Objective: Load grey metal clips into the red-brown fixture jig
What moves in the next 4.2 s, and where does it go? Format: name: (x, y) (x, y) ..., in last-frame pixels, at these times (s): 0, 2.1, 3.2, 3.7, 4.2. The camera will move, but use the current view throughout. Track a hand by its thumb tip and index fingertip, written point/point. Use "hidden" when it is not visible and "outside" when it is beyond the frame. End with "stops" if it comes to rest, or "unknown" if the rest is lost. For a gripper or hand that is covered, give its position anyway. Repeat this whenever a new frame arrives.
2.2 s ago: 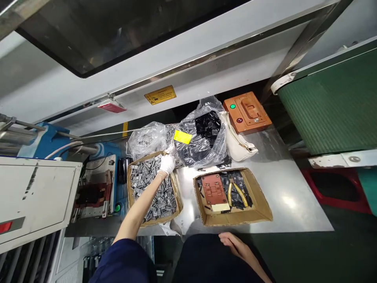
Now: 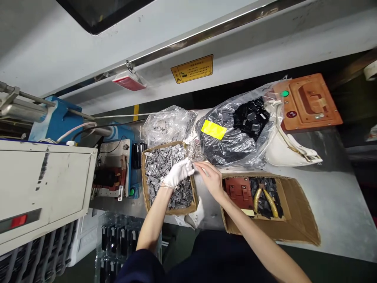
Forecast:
left hand: (190, 157)/(191, 164) (235, 188)/(238, 193) unknown
right hand: (198, 168)/(193, 167) (250, 191)/(243, 189) (241, 186)/(243, 189) (249, 187)/(244, 187) (251, 183)/(238, 186)

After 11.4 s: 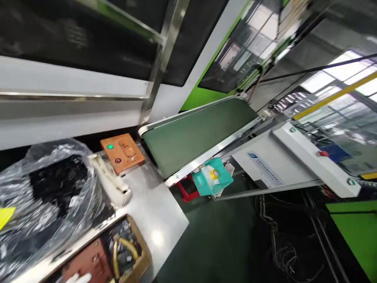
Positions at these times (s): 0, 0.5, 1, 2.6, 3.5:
grey metal clip: hidden hidden (109, 266) (83, 271) hidden
right hand: outside outside (110, 256)/(103, 256) (81, 266)/(80, 264) unknown

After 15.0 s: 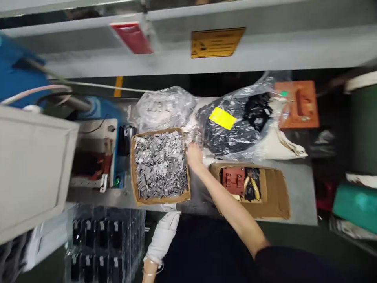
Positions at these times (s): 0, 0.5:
left hand: (175, 217)/(179, 212) (172, 207)/(176, 205)

